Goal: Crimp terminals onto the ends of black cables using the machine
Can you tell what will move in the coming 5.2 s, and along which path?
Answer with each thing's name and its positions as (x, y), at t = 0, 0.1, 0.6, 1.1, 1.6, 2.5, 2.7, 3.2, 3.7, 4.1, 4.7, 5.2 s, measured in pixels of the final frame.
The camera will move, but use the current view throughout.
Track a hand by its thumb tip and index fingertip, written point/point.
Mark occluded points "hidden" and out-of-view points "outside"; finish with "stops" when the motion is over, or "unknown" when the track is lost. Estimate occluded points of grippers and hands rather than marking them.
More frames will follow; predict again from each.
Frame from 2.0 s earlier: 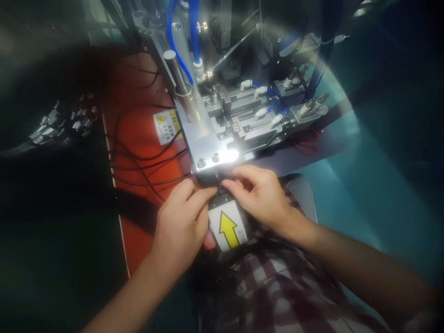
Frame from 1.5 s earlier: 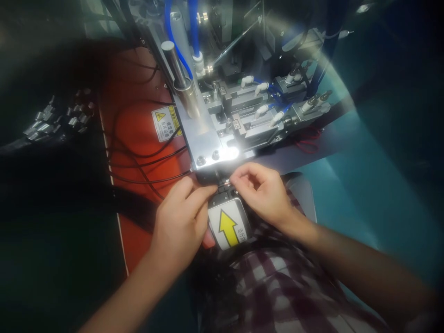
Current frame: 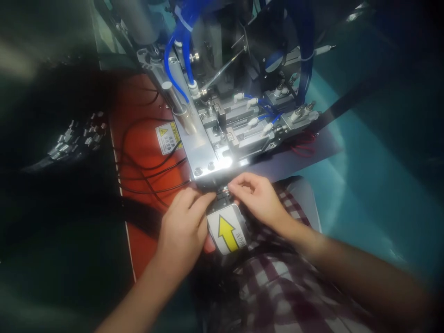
black cable with stripped wire ends: (219, 194) (216, 196) (214, 199) (210, 198) (207, 200) (206, 200) (203, 202) (203, 202) hidden hidden hidden hidden
left hand: (201, 205)/(213, 198) (201, 205)/(211, 200) (196, 207)/(208, 202) (190, 209)/(199, 205) (175, 216)/(191, 211) (170, 217)/(188, 209) (177, 228)/(190, 210) (185, 238)/(191, 210) (183, 242)/(189, 210) (184, 227)/(183, 196) (178, 220)/(179, 190) (180, 217)/(182, 187)
right hand: (229, 186)/(232, 191) (228, 186)/(232, 191) (231, 186)/(233, 194) (230, 185)/(233, 196) (230, 186)/(235, 196) (238, 184)/(240, 193) (258, 194)/(260, 204) (283, 221)/(283, 229) (282, 225)/(283, 230) (280, 226)/(282, 232) stops

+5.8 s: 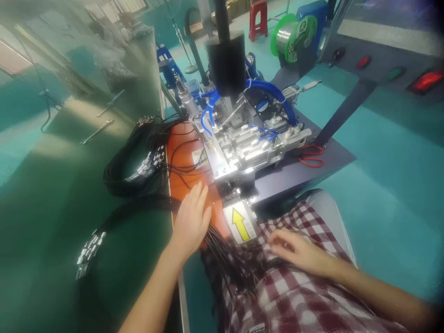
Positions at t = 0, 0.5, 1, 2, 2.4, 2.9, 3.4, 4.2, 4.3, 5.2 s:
black cable with stripped wire ends: hidden (260, 258) (248, 237) (250, 239) (251, 238) (245, 236) (241, 224) (251, 233) (246, 224) (231, 208)
left hand: (208, 207)/(207, 187) (209, 216)/(207, 192) (242, 250)/(243, 254) (151, 187)/(153, 185) (156, 182)/(149, 177) (189, 201)/(189, 196) (240, 224)/(239, 228) (252, 233)/(253, 240) (248, 225)/(247, 232) (227, 211)/(230, 205)
right hand: (273, 246)/(270, 246) (274, 267)/(267, 270) (259, 228)/(250, 220) (258, 225)/(263, 233) (257, 225)/(261, 233) (252, 220)/(256, 226) (248, 226)/(247, 226) (253, 223)/(248, 225) (253, 216)/(247, 215) (228, 204)/(235, 212)

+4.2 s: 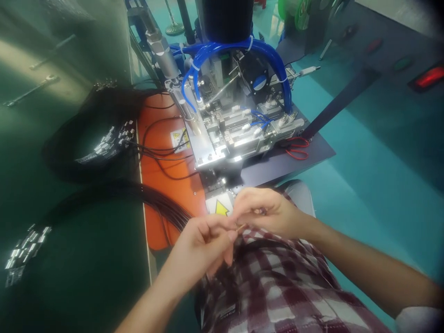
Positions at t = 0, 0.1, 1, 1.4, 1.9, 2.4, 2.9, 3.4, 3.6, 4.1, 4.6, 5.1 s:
black cable with stripped wire ends: (237, 230) (232, 220) (215, 204) (211, 203) (209, 205) (211, 202) (210, 202) (217, 203) (222, 207) (224, 209) (221, 208) (224, 213)
left hand: (238, 231)/(238, 237) (235, 223)/(232, 228) (210, 207)/(215, 200) (211, 195)/(210, 202) (208, 194)/(209, 203) (212, 197)/(210, 204) (211, 196)/(210, 203) (218, 205)/(216, 205) (222, 211)/(221, 209) (223, 212)/(224, 211) (220, 208)/(217, 209) (223, 214)/(223, 215)
right hand: (239, 220)/(233, 222) (240, 211)/(233, 211) (213, 199)/(220, 207) (213, 198)/(216, 206) (216, 200)/(215, 203) (219, 194)/(216, 195) (225, 198)/(212, 195) (229, 197)/(222, 196) (232, 202)/(223, 205) (227, 207)/(226, 208) (221, 208)/(222, 212) (228, 213)/(230, 217)

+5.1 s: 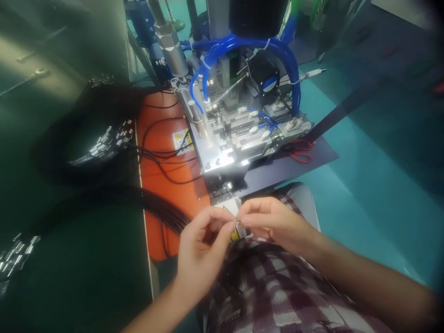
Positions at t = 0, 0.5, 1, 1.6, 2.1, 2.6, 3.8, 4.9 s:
black cable with stripped wire ends: (236, 223) (256, 247) (258, 251) (258, 248) (248, 233) (242, 227) (217, 215) (232, 229)
left hand: (235, 224)/(235, 224) (245, 251)/(254, 254) (247, 254)/(257, 258) (250, 252)/(257, 256) (245, 234)/(241, 236) (242, 227)/(236, 231) (217, 207)/(213, 213) (236, 229)/(230, 237)
right hand: (240, 223)/(241, 226) (263, 242)/(267, 249) (266, 249)/(266, 256) (265, 245)/(268, 252) (252, 218)/(254, 224) (254, 225)/(256, 227) (223, 206)/(222, 212) (230, 221)/(234, 224)

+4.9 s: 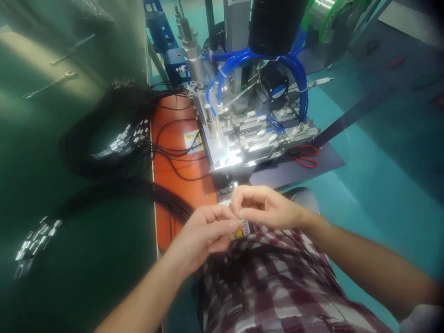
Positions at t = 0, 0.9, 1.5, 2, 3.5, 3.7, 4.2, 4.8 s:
black cable with stripped wire ends: (239, 222) (230, 210) (236, 213) (233, 214) (235, 205) (234, 197) (235, 191) (226, 188)
left hand: (243, 222)/(236, 229) (230, 205)/(225, 217) (236, 208)/(231, 213) (235, 211)/(230, 221) (236, 200)/(232, 207) (235, 197)/(232, 203) (237, 195)/(229, 193) (222, 193)/(224, 193)
right hand: (238, 214)/(240, 217) (233, 205)/(238, 211) (238, 211)/(247, 220) (239, 209)/(246, 219) (240, 200)/(241, 207) (239, 195)/(242, 201) (239, 187)/(240, 191) (240, 182)/(241, 185)

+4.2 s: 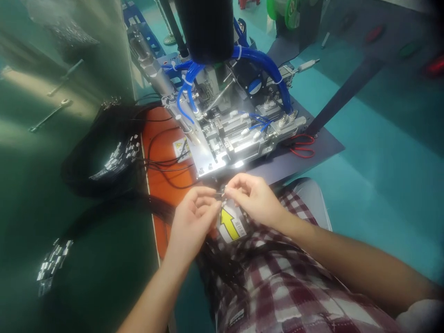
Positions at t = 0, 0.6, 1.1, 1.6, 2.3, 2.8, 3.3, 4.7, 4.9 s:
left hand: (221, 201)/(216, 198) (209, 200)/(212, 199) (205, 198)/(213, 196) stops
right hand: (225, 192)/(227, 195) (227, 186)/(228, 189) (228, 183)/(230, 187) (230, 188)/(232, 191) stops

